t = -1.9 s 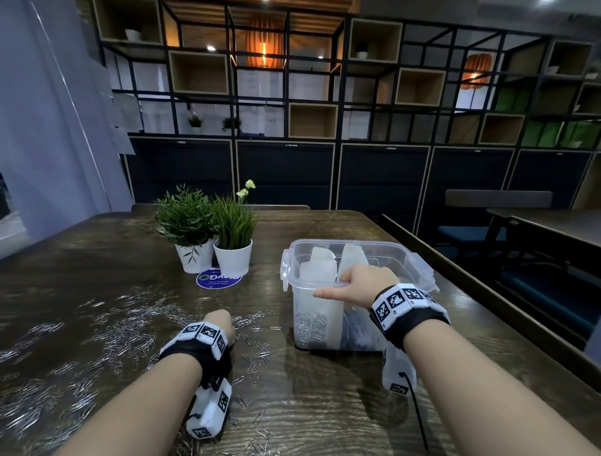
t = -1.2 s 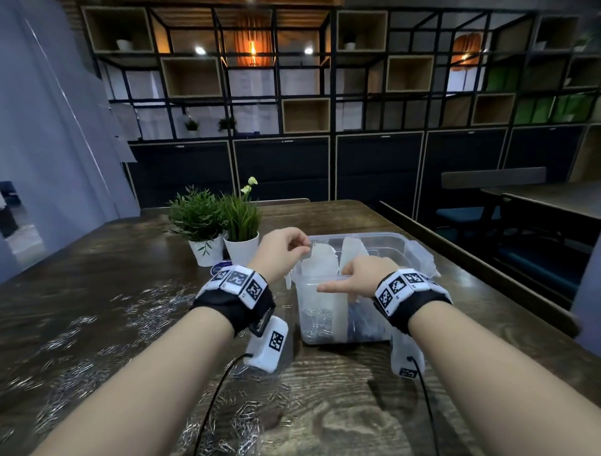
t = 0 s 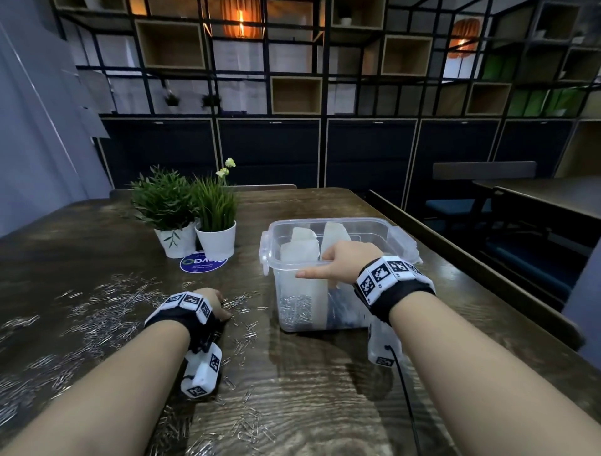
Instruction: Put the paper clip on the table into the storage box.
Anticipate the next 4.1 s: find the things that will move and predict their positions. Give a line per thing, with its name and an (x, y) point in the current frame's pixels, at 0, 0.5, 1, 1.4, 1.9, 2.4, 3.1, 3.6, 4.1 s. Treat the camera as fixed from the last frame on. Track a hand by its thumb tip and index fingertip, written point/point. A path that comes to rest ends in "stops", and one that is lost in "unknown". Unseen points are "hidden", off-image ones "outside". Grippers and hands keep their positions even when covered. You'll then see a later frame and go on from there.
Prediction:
silver paper clip: hidden hidden (216, 300) (247, 240) hidden hidden hidden hidden hidden
left hand: (230, 310)/(220, 293) (222, 309)/(213, 303) (213, 299)/(210, 297) (249, 239)/(246, 238) (303, 268)/(303, 260) (240, 297)/(228, 280) (234, 308)/(225, 307) (233, 301)/(222, 301) (249, 231)/(247, 237)
right hand: (296, 271)/(331, 277) (295, 268)/(331, 273) (294, 274)/(335, 272) (289, 292)/(335, 295) (292, 298)/(337, 296) (296, 284)/(339, 285) (295, 262)/(332, 264) (295, 265)/(333, 267) (291, 283)/(337, 278)

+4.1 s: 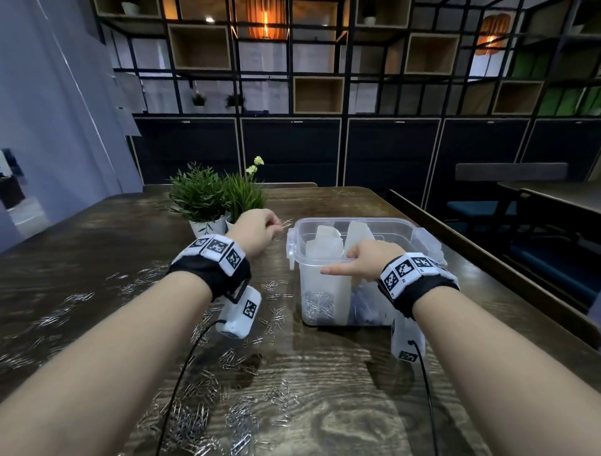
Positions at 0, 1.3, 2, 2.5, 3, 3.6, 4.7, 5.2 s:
silver paper clip: hidden hidden hidden (271, 246) (316, 224) hidden hidden hidden
left hand: (281, 223)/(279, 228) (275, 300)/(265, 281) unknown
right hand: (320, 270)/(362, 267) (323, 254)/(356, 255) stops

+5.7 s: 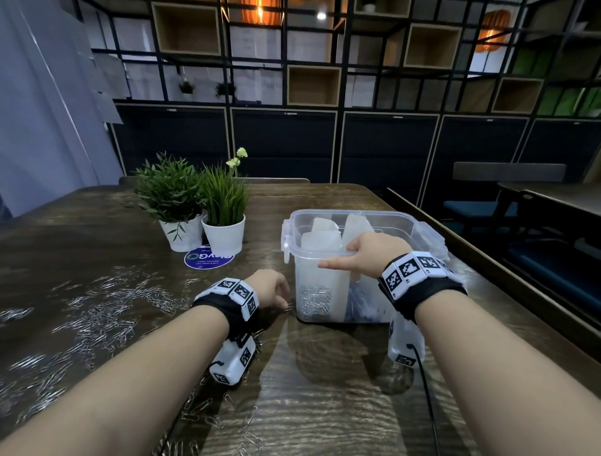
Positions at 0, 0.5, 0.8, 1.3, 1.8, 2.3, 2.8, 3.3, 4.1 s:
silver paper clips: (289, 308) (292, 310) (279, 304) (281, 315) (252, 274) hidden hidden hidden hidden
left hand: (287, 306)/(286, 293) (287, 308)/(283, 305) (274, 302)/(269, 301) (278, 309)/(271, 306) (251, 269)/(250, 271) (314, 274)/(316, 277) (209, 448)/(198, 381) (199, 441)/(189, 423) (193, 419)/(187, 417)
right hand: (318, 262)/(359, 270) (318, 262)/(359, 269) (318, 262)/(359, 268) (317, 263)/(359, 268) (317, 273)/(361, 280) (311, 322)/(364, 327) (308, 334)/(358, 339) (309, 332)/(365, 346) (309, 332)/(362, 345)

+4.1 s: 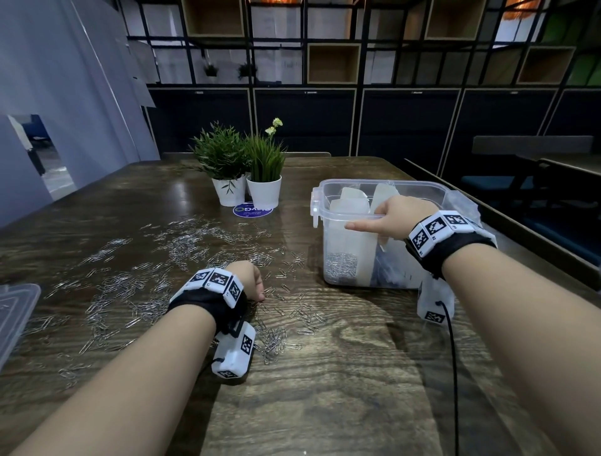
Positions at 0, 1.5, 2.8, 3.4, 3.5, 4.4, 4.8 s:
silver paper clips: hidden hidden (291, 326) (296, 319) (305, 306) hidden hidden
left hand: (263, 295)/(260, 292) (279, 221)/(274, 223) (244, 313)/(234, 305) (239, 301)/(227, 298) (239, 301)/(228, 300) (244, 261)/(237, 266) (335, 185)/(338, 189)
right hand: (346, 223)/(381, 239) (347, 224)/(379, 232) (297, 324)/(294, 315) (297, 315)/(297, 316) (299, 296)/(298, 298) (360, 221)/(384, 233) (359, 216)/(387, 229)

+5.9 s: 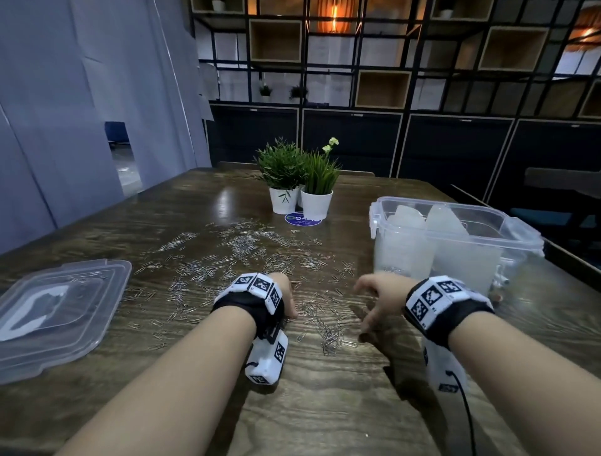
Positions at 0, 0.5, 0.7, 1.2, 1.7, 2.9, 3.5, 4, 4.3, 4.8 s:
bunch of silver paper clips: (331, 339) (331, 339) (331, 339) (331, 339) (326, 339) (428, 218) hidden hidden hidden hidden
left hand: (295, 313)/(283, 304) (292, 302)/(283, 302) (290, 285)/(281, 287) (286, 308)/(281, 298) (284, 313)/(274, 309) (383, 203)/(379, 207) (355, 219)/(353, 214) (306, 327)/(297, 288) (314, 316)/(306, 290) (311, 302)/(299, 298)
right hand: (358, 330)/(351, 293) (356, 329)/(354, 323) (359, 327)/(352, 327) (327, 339)/(316, 322) (323, 333)/(318, 329) (430, 212)/(430, 227) (421, 225)/(425, 221) (344, 328)/(339, 286) (334, 324)/(329, 296) (330, 315)/(338, 307)

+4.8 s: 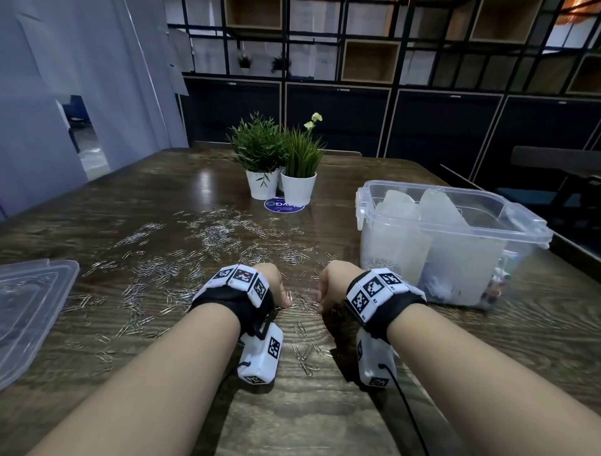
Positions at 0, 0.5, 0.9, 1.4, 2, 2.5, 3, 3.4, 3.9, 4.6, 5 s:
silver paper clips: hidden hidden (342, 234) (401, 206) hidden hidden hidden hidden hidden hidden hidden
left hand: (290, 304)/(277, 298) (291, 296)/(274, 292) (288, 296)/(270, 292) (303, 235)/(293, 246) (397, 204)/(392, 221) (298, 263)/(285, 248) (273, 334)/(268, 294) (269, 309)/(263, 300) (272, 302)/(259, 296) (273, 286)/(258, 288) (382, 192)/(375, 198)
right hand: (312, 316)/(321, 306) (321, 300)/(334, 305) (342, 234)/(347, 242) (400, 199)/(408, 218) (410, 223)/(435, 239) (413, 219)/(428, 230) (318, 282)/(324, 254) (325, 328)/(321, 311) (326, 319)/(330, 322) (414, 202)/(431, 224) (416, 218)/(438, 243)

